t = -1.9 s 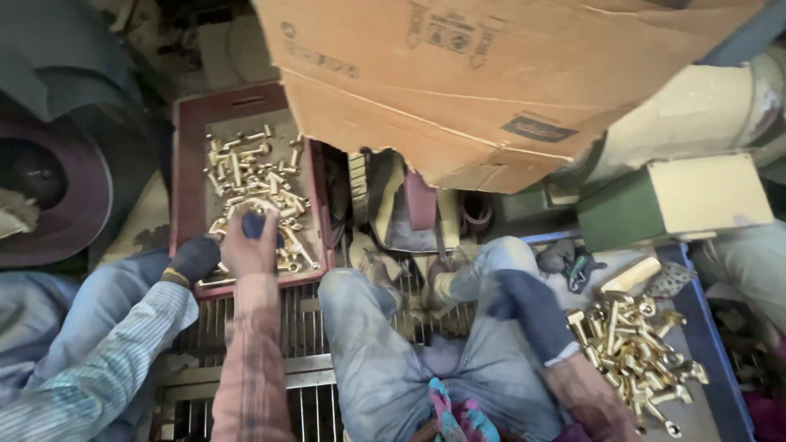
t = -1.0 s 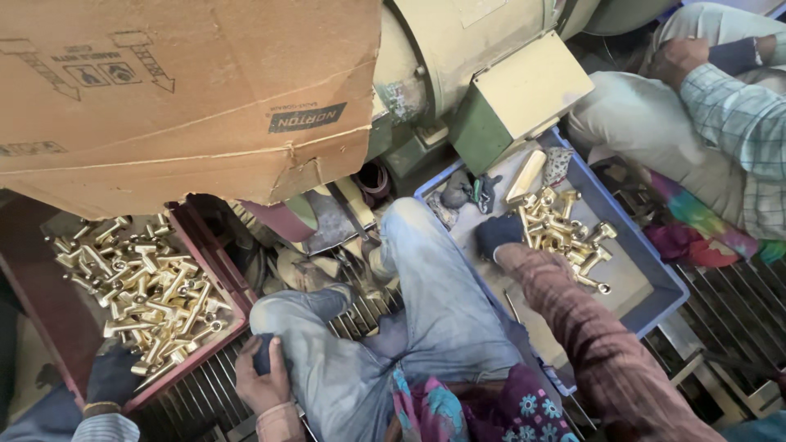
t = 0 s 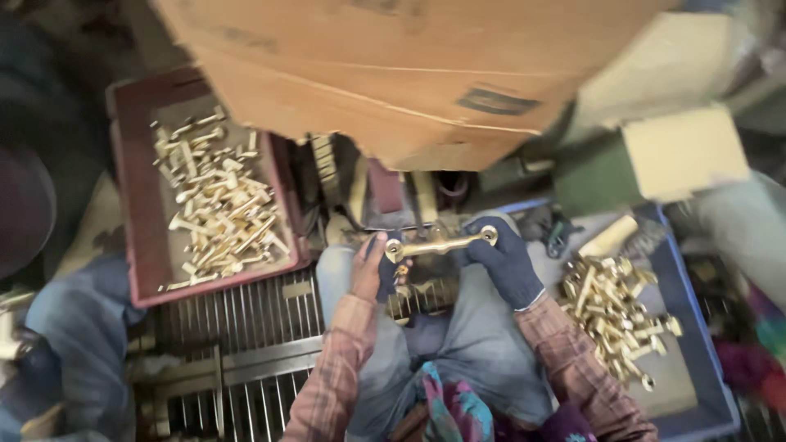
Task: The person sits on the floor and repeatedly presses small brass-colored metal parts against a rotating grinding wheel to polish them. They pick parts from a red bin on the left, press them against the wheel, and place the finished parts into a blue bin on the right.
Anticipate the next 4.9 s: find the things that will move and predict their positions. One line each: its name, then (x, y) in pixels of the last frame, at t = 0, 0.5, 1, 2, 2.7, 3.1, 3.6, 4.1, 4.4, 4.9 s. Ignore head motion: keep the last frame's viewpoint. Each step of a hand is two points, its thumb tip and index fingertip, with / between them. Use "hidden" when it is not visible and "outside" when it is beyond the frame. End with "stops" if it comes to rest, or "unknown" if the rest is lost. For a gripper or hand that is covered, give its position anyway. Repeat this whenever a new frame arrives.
brass T-shaped faucet fitting: (441, 244) (421, 221) (420, 218) (418, 217) (425, 228) (420, 216) (420, 212) (413, 249) (386, 246) (379, 227)
left hand: (379, 235)/(392, 236) (369, 217)/(377, 219) (373, 213)/(378, 216) (381, 221)/(392, 221) (369, 228)/(376, 229) (371, 210)/(377, 213) (377, 213)/(390, 219) (379, 266)/(367, 247) (351, 260)/(337, 238) (341, 227)/(337, 222)
right hand: (477, 244)/(475, 231) (447, 218)/(448, 200) (440, 211)/(444, 202) (439, 198)/(443, 213) (452, 227)/(456, 210) (440, 208)/(443, 201) (436, 198)/(443, 212) (453, 249)/(447, 239) (431, 246)/(427, 222) (414, 223)/(414, 207)

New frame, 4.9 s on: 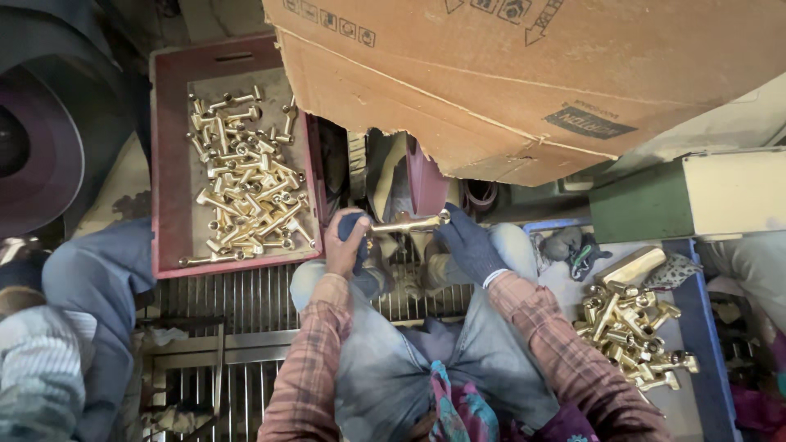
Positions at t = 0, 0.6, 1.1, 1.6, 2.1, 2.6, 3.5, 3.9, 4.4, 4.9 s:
brass T-shaped faucet fitting: (407, 225) (406, 222) (406, 220) (406, 217) (413, 231) (409, 219) (418, 266) (453, 266) (447, 224) (448, 219)
left hand: (367, 221)/(362, 215) (366, 213)/(367, 214) (363, 218)/(366, 218) (360, 212)/(367, 221) (370, 235)/(366, 226) (368, 215)/(369, 211) (373, 260)/(373, 253) (399, 251)/(406, 247) (392, 210)/(396, 217) (395, 205)/(400, 216)
right hand: (444, 224)/(444, 207) (445, 219)/(443, 205) (449, 209)/(441, 213) (449, 205)/(441, 209) (462, 229)/(452, 216) (453, 214)/(446, 207) (466, 277)/(461, 246) (483, 270)/(489, 249) (476, 226)/(478, 210) (472, 213)/(475, 204)

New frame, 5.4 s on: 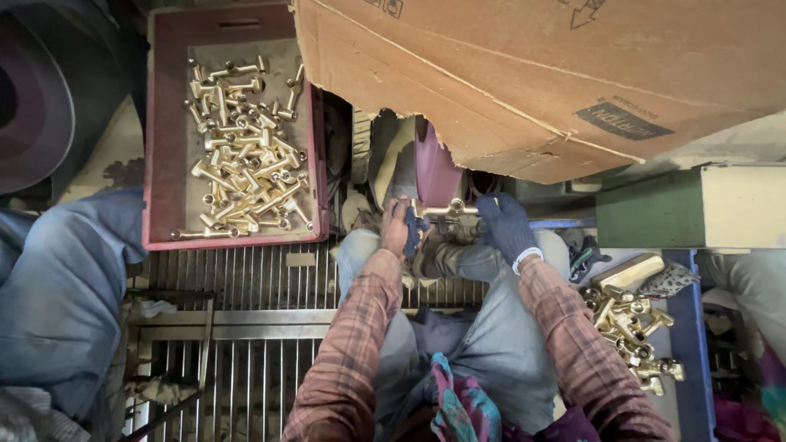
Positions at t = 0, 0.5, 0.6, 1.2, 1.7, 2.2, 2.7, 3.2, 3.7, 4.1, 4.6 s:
brass T-shaped faucet fitting: (454, 210) (453, 207) (454, 207) (462, 223) (453, 210) (450, 214) (437, 238) (413, 218) (409, 213) (411, 208) (407, 204)
left hand: (403, 199)/(408, 200) (405, 201)/(414, 205) (405, 201)/(416, 207) (399, 208)/(403, 213) (401, 195)/(405, 203) (402, 201)/(418, 213) (394, 243)/(384, 224) (385, 227)/(369, 209) (379, 212)/(368, 205) (378, 200)/(373, 202) (373, 190)/(372, 208)
right hand: (482, 198)/(479, 204) (483, 199)/(480, 211) (483, 210)/(476, 202) (492, 226)/(499, 205) (477, 203)/(476, 205) (471, 200)/(473, 218) (477, 252)/(479, 219) (456, 222)/(459, 198) (452, 212)/(454, 197) (457, 203)/(452, 198) (453, 196)/(445, 203)

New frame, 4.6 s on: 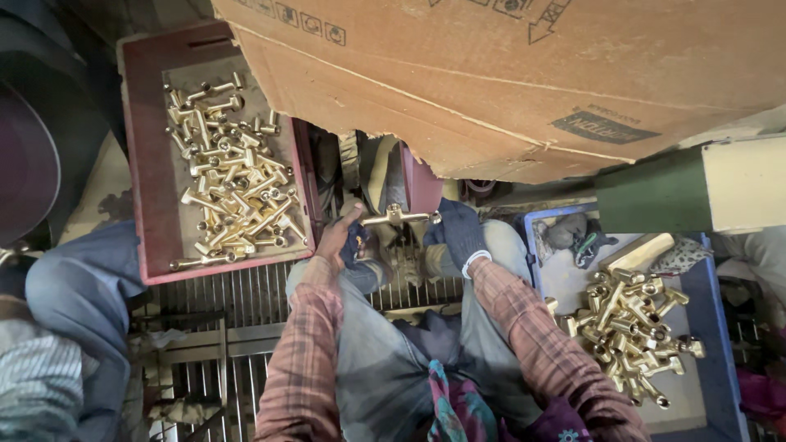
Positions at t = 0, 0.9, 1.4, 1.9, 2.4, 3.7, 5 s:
brass T-shaped faucet fitting: (394, 217) (400, 232) (395, 218) (428, 269) (434, 316) (446, 219) (450, 230)
left hand: (358, 207)/(360, 224) (363, 231)/(358, 218) (359, 207)/(361, 218) (391, 297)/(387, 282) (361, 345)/(334, 329) (393, 213)/(400, 216) (390, 226)/(394, 222)
right hand: (439, 205)/(432, 213) (450, 227)/(442, 213) (439, 206)/(430, 214) (468, 229)/(457, 240) (440, 359)/(439, 340) (463, 218)/(468, 206) (476, 234)/(485, 211)

